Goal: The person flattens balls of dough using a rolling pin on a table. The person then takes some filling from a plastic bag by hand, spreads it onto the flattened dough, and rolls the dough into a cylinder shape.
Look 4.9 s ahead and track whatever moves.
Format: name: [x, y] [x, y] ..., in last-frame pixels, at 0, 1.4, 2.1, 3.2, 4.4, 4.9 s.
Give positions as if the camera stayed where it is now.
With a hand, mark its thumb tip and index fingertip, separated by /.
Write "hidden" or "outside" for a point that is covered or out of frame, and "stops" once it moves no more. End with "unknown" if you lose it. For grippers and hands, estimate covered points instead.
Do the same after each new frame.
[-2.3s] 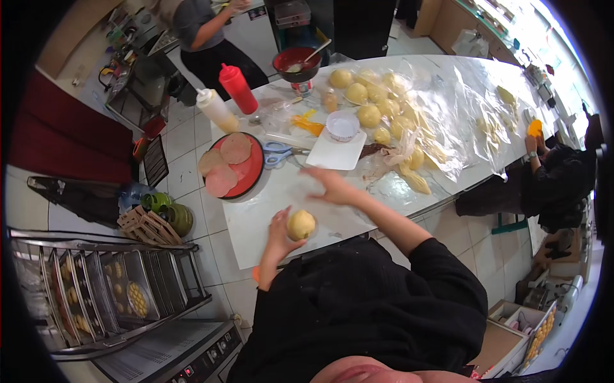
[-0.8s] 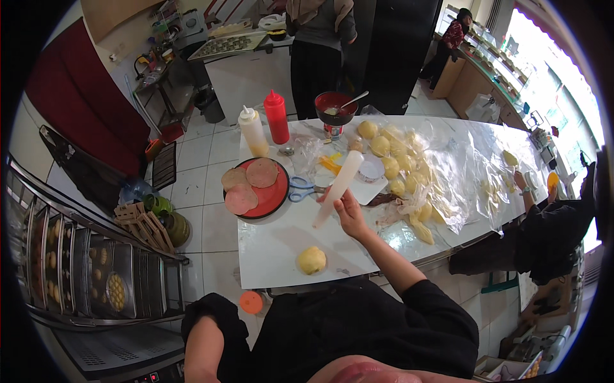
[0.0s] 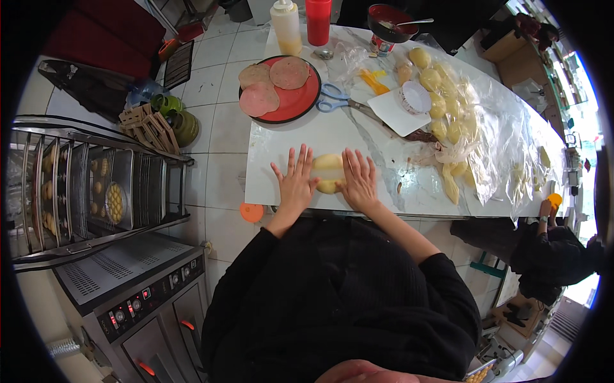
yellow dough piece: [328, 173] [329, 172] [327, 188] [329, 167] stops
white rolling pin: [328, 173] [331, 200] [269, 189] [330, 169] [331, 158] [329, 199]
left hand: [320, 175]/[310, 150] [318, 205]/[316, 184] [248, 211]/[239, 201] [304, 178]/[308, 161] [318, 135]/[313, 137] [319, 207]/[319, 185]
right hand: [337, 182]/[343, 156] [345, 210]/[347, 186] [340, 182]/[335, 177] [344, 178]/[345, 153] [342, 128]/[352, 127] [345, 204]/[349, 180]

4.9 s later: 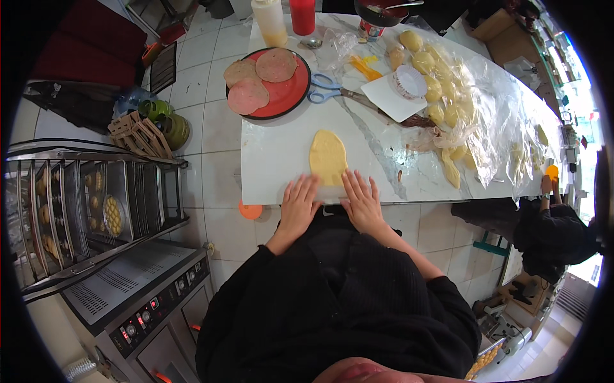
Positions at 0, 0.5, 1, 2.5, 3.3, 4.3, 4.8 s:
yellow dough piece: hidden hidden hidden [438, 66] [521, 70] [294, 171] [286, 177]
white rolling pin: [329, 192] [230, 177] [245, 159] [295, 151] [271, 148] [169, 220] [229, 159]
left hand: [319, 200]/[318, 178] [246, 195]/[246, 187] [275, 176]/[269, 167] [323, 172]/[309, 162] [292, 168]/[286, 158] [185, 232]/[185, 223] [230, 193]/[219, 182]
right hand: [346, 196]/[348, 171] [322, 160]/[328, 134] [477, 55]/[488, 43] [435, 71]/[428, 57] [531, 74]/[521, 64] [305, 184]/[281, 161] [298, 185]/[285, 148]

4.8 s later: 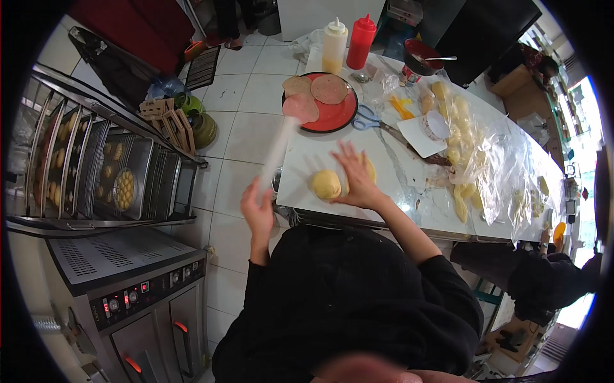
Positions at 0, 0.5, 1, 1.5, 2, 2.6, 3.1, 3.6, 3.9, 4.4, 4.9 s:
yellow dough piece: [326, 185] [328, 177] [328, 174] [327, 172] [326, 176] [322, 182] [331, 192] [328, 139] [322, 176] stops
white rolling pin: [276, 158] [330, 176] [333, 154] [330, 170] [325, 201] [250, 206] [237, 202] [225, 197] [245, 183] [334, 171] [327, 151]
left hand: [269, 189]/[262, 177] [317, 173]/[310, 151] [310, 138]/[308, 135] [311, 161]/[307, 154] [312, 205]/[310, 188] [243, 226]/[231, 221] [230, 224]/[218, 221] [224, 220]/[212, 216] [238, 208]/[226, 203] [313, 170]/[311, 153] [304, 137]/[300, 145]
right hand: [334, 196]/[332, 159] [346, 174]/[357, 150] [350, 139]/[357, 137] [349, 159]/[356, 159] [338, 207]/[347, 181] [329, 173]/[325, 157] [338, 189]/[330, 182] [338, 160]/[331, 149] [320, 228]/[323, 192] [350, 174]/[355, 152] [339, 141]/[349, 148]

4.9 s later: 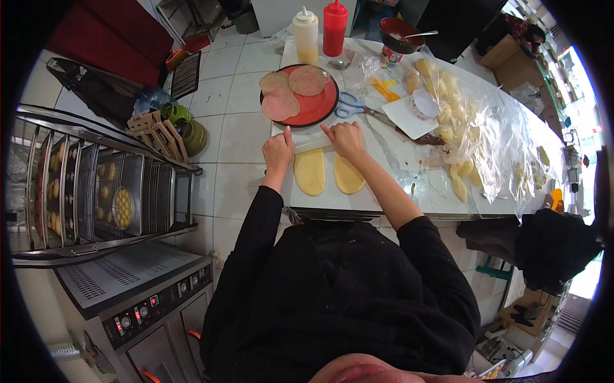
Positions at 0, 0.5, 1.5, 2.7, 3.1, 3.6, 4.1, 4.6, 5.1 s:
white rolling pin: [313, 145] [318, 188] [373, 162] [364, 159] [353, 178] [388, 243] [338, 199] [315, 148] [320, 165]
left hand: [288, 134]/[284, 141] [297, 192]/[297, 179] [309, 160]/[303, 141] [324, 170]/[314, 148] [328, 173]/[321, 148] [329, 168]/[316, 142] [280, 182]/[261, 159] [291, 132]/[282, 114] [294, 151]/[293, 151]
right hand: [323, 133]/[335, 138] [337, 199]/[334, 180] [387, 185]/[393, 176] [367, 185]/[373, 180] [355, 204]/[363, 198] [381, 267]/[386, 263] [363, 216]/[366, 201] [331, 141]/[339, 138] [342, 143]/[350, 154]

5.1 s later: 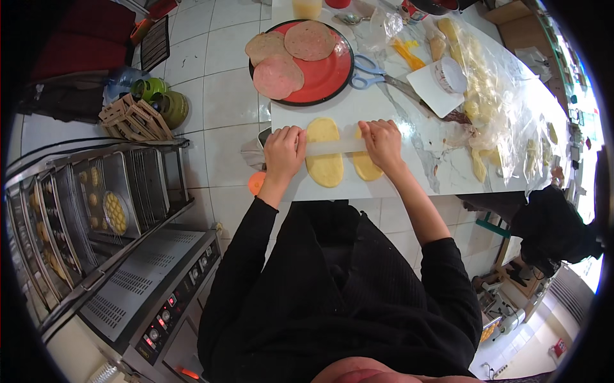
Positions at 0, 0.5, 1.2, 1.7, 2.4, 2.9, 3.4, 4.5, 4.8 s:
white rolling pin: [333, 146] [329, 148] [340, 122] [342, 109] [351, 142] [350, 161] [437, 148] [495, 47] [484, 45]
left hand: [300, 131]/[298, 131] [314, 160]/[307, 142] [331, 148]/[336, 128] [338, 93]/[335, 75] [352, 123]/[343, 116] [351, 186]/[345, 165] [333, 133]/[323, 109] [347, 164]/[324, 144] [356, 169]/[334, 148]
right hand: [359, 120]/[368, 131] [351, 155]/[361, 131] [375, 148]/[381, 129] [376, 84]/[383, 78] [378, 120]/[389, 115] [374, 184]/[384, 164] [446, 184]/[456, 179] [506, 72]/[511, 68] [498, 59]/[500, 54]

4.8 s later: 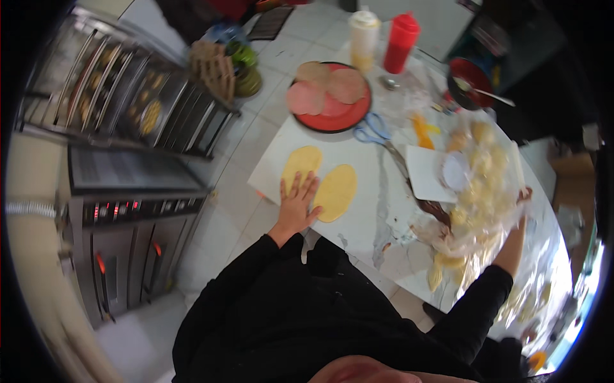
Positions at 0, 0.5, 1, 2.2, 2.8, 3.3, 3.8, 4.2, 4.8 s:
small plastic bag of filling: [457, 139] [457, 139] [457, 136] [376, 235] [359, 215] [359, 202] [370, 190] [380, 190] [371, 183]
left hand: [321, 205]/[314, 177] [287, 206]/[277, 178] [189, 168]/[181, 152] [377, 215]/[380, 214] [358, 207]/[350, 204] [360, 180]/[359, 178] [364, 180]/[366, 176] [368, 189]/[374, 181] [366, 163]/[364, 150]
right hand: [525, 189]/[529, 185] [552, 182]/[557, 179] [459, 128]/[473, 134] [378, 231]/[386, 219] [356, 214]/[361, 207] [369, 195]/[373, 185] [384, 193]/[386, 184] [394, 194]/[402, 181] [393, 194]/[392, 196]

